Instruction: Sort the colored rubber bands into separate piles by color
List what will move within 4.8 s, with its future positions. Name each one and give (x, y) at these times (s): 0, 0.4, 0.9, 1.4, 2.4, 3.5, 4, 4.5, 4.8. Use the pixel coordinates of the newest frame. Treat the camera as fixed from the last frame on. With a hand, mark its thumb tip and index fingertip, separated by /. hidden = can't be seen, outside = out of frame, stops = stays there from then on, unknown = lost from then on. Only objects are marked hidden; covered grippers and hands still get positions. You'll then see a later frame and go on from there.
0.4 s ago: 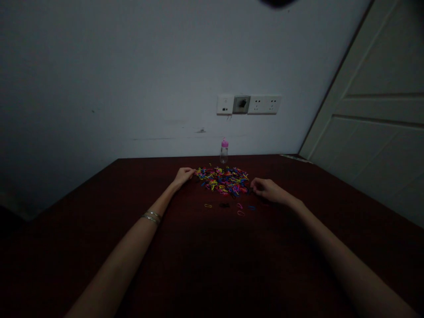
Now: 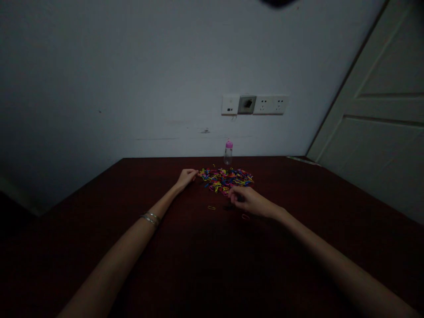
black rubber band: hidden hidden (201, 184) (199, 184) (227, 206) hidden hidden hidden hidden
blue rubber band: hidden hidden hidden hidden hidden hidden (252, 194) (254, 200) (253, 203)
left hand: (199, 170)/(199, 176) (200, 172)/(199, 177) (201, 184)/(199, 183) (198, 184)/(199, 184) (225, 207)/(225, 206) (202, 172)/(201, 181) stops
right hand: (235, 202)/(229, 200) (246, 192)/(239, 192) (258, 188)/(253, 187) (258, 189)/(253, 189) (257, 189)/(252, 189) (253, 194)/(252, 194) (255, 193)/(254, 196) (258, 200)/(258, 202) (256, 203)/(253, 203)

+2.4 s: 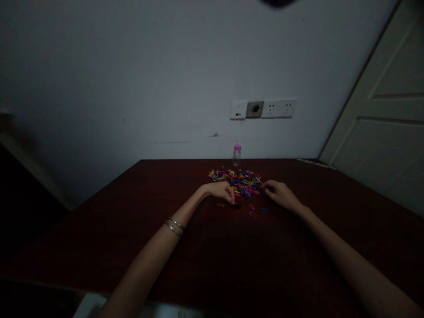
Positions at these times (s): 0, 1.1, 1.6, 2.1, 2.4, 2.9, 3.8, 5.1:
blue rubber band: hidden hidden (261, 195) (263, 201) (261, 203) (261, 205) (261, 205) hidden
blue rubber band: hidden hidden hidden hidden hidden hidden (215, 185) (261, 201)
left hand: (234, 205)/(234, 204) (212, 173)/(211, 181) (212, 173)/(212, 182) (213, 175)/(211, 183) (212, 175)/(211, 182) (217, 182)/(214, 183) (214, 185)/(215, 185) (260, 198)/(258, 200)
right hand: (266, 190)/(261, 190) (261, 194)/(260, 195) (263, 194)/(263, 196) (266, 200)/(266, 202) (264, 203)/(262, 203) (271, 188)/(267, 187) stops

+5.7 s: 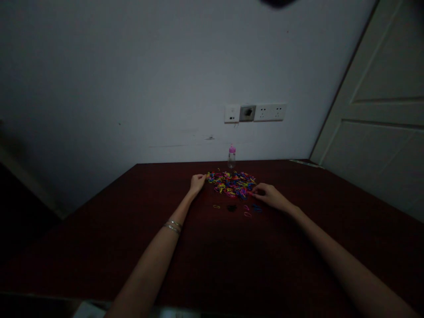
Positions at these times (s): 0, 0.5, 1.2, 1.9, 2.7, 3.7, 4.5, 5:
pink rubber band: hidden (251, 194) (252, 192) (255, 196) (254, 194) (246, 206) stops
left hand: (207, 175)/(208, 180) (207, 175)/(207, 182) (207, 176)/(209, 181) (207, 176)/(209, 180) (207, 177)/(209, 181) (228, 192)/(229, 194) (231, 196)/(232, 199) (231, 195)/(233, 197)
right hand: (253, 194)/(252, 194) (254, 195)/(253, 196) (256, 194)/(255, 195) (258, 198)/(254, 197) (258, 197)/(254, 196) (250, 206)/(246, 207) (259, 193)/(256, 193) (259, 192)/(255, 191)

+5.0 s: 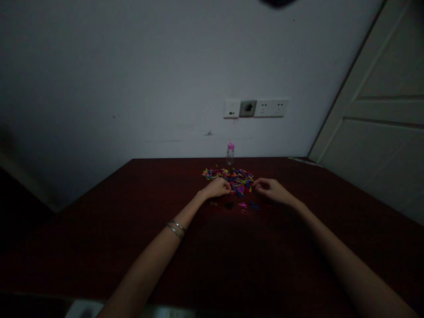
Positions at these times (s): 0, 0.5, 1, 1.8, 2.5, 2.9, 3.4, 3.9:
red rubber band: (232, 193) (244, 194) (272, 207) (272, 207) (272, 207) (272, 207) (272, 207) hidden
pink rubber band: hidden hidden hidden (266, 202) (266, 199) (250, 192) (243, 201) hidden
left hand: (228, 192)/(230, 194) (242, 194)/(244, 196) (271, 206)/(272, 207) (257, 201)/(259, 201) (264, 198)/(265, 198) (249, 191)/(250, 193) (243, 199)/(244, 199) (212, 174)/(212, 178)
right hand: (257, 189)/(253, 188) (260, 187)/(255, 186) (264, 185)/(259, 182) (269, 187)/(265, 186) (270, 187)/(266, 186) (269, 187)/(265, 186) (267, 188)/(263, 187) (255, 190)/(249, 187)

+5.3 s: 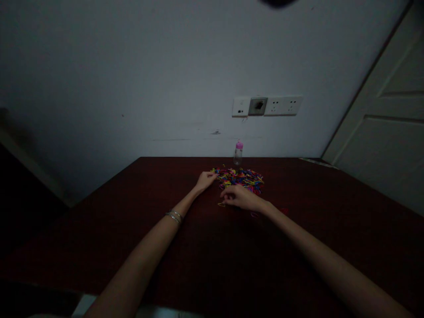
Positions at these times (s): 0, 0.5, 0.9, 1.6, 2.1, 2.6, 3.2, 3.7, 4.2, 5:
pink rubber band: hidden hidden hidden (222, 179) (220, 177) (252, 202) hidden hidden hidden hidden
left hand: (218, 174)/(217, 181) (221, 182)/(221, 184) (223, 185)/(221, 185) (221, 180)/(221, 182) (220, 176)/(219, 179) (251, 198)/(250, 200) (238, 178)/(237, 184) (209, 169)/(211, 174) stops
right hand: (225, 202)/(222, 200) (249, 182)/(246, 182) (262, 183)/(260, 184) (267, 183)/(264, 183) (268, 184)/(264, 183) (269, 183)/(265, 183) (263, 191)/(259, 187) (259, 189)/(255, 188) (263, 183)/(260, 184) (263, 184)/(262, 186)

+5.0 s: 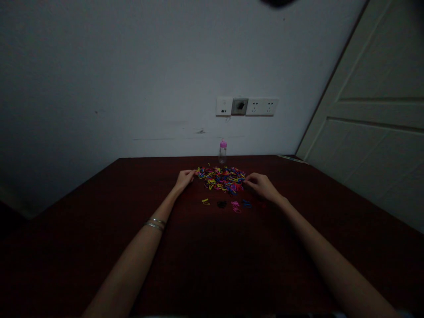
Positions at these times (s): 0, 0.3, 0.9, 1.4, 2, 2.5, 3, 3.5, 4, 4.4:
blue rubber band: hidden (244, 180) (245, 179) (244, 199) hidden hidden hidden hidden hidden hidden
blue rubber band: hidden hidden (228, 189) (236, 199) (242, 202) hidden hidden hidden hidden hidden
black rubber band: hidden hidden hidden hidden hidden hidden (235, 193) (220, 202) hidden hidden
left hand: (195, 170)/(197, 176) (196, 170)/(197, 176) (227, 188)/(227, 189) (234, 200)/(236, 200) (240, 203)/(241, 202) (237, 200)/(239, 203) (234, 193)/(235, 195) (219, 203)/(220, 203) (207, 173)/(208, 176) (206, 174)/(205, 176)
right hand: (246, 181)/(245, 183) (245, 181)/(245, 182) (248, 184)/(246, 179) (252, 203)/(243, 198) (254, 204)/(243, 200) (253, 204)/(243, 200) (253, 203)/(244, 198) (251, 204)/(243, 197) (249, 210)/(240, 201) (248, 207)/(241, 198)

